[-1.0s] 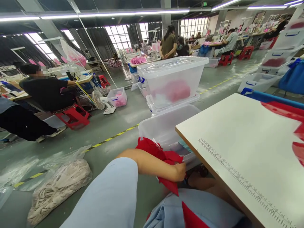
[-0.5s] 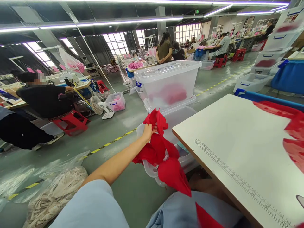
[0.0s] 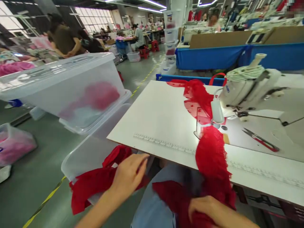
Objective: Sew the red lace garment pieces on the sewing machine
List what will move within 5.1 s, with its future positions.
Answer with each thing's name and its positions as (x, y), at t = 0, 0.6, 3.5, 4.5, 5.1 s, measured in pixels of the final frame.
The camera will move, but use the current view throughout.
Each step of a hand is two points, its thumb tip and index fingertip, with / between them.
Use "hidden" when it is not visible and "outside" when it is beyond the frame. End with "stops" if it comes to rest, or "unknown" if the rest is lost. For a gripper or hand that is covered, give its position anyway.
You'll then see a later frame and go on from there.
red lace garment piece: (212, 158) (210, 152) (215, 158) (212, 153) (216, 157)
left hand: (143, 161)/(149, 157) (201, 155)/(199, 155) (211, 138)/(220, 140) (203, 125)/(205, 126) (208, 130)/(214, 127)
right hand: (195, 218)/(189, 209) (221, 160)/(218, 157) (227, 130)/(226, 131) (224, 138)/(210, 130) (229, 136)/(215, 130)

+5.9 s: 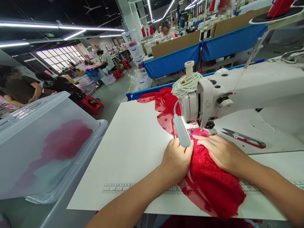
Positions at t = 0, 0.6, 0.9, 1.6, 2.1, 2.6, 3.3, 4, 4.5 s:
red lace garment piece: (212, 177) (210, 176) (210, 176) (211, 175) (213, 176) (214, 175) (211, 168) stops
left hand: (186, 150)/(192, 141) (186, 148)/(191, 141) (186, 150)/(194, 141) (206, 170)/(192, 151) (209, 177)/(194, 150) (207, 178)/(195, 148) (199, 164)/(192, 141) (205, 166)/(194, 151) (204, 173)/(196, 150)
right hand: (210, 146)/(196, 144) (210, 145)/(197, 144) (209, 145)/(194, 142) (207, 152)/(197, 151) (213, 153)/(201, 154) (212, 151)/(200, 152) (211, 145)/(198, 145) (216, 151)/(203, 155) (219, 149)/(203, 153)

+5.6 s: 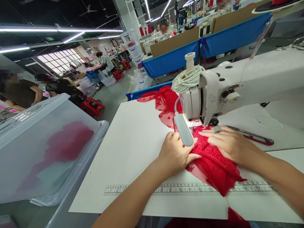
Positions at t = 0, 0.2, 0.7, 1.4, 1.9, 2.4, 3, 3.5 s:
red lace garment piece: (213, 161) (213, 161) (214, 161) (213, 161) (211, 158) stops
left hand: (199, 155)/(192, 143) (203, 161)/(193, 147) (208, 166)/(194, 148) (210, 169)/(197, 143) (207, 163)/(195, 139) (203, 158)/(196, 145) (202, 160)/(199, 147) (196, 168)/(193, 166)
right hand: (222, 143)/(211, 149) (218, 141)/(199, 141) (214, 146)/(203, 150) (213, 145)/(209, 152) (212, 142)/(202, 145) (234, 158)/(217, 155) (238, 151)/(215, 149) (221, 147)/(215, 154)

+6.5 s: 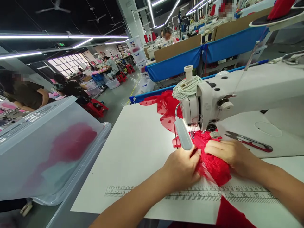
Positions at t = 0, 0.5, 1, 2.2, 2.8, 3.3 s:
red lace garment piece: (208, 158) (207, 157) (206, 156) (205, 154) (205, 154) (203, 152)
left hand: (201, 165)/(199, 153) (220, 196)/(199, 153) (218, 193)/(197, 152) (211, 180)/(194, 152) (211, 180)/(193, 149) (211, 176)/(192, 149)

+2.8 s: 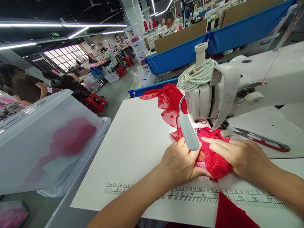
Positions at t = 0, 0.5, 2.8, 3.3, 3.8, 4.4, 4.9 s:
red lace garment piece: (211, 153) (209, 151) (216, 140) (209, 141) (212, 141) (211, 138) (211, 138)
left hand: (220, 183)/(198, 147) (219, 179)/(196, 147) (195, 143)/(186, 148) (192, 150)/(189, 152) (210, 148)/(195, 148) (190, 139)/(189, 144) (201, 142)/(193, 146)
right hand: (224, 151)/(210, 151) (227, 152)/(206, 144) unknown

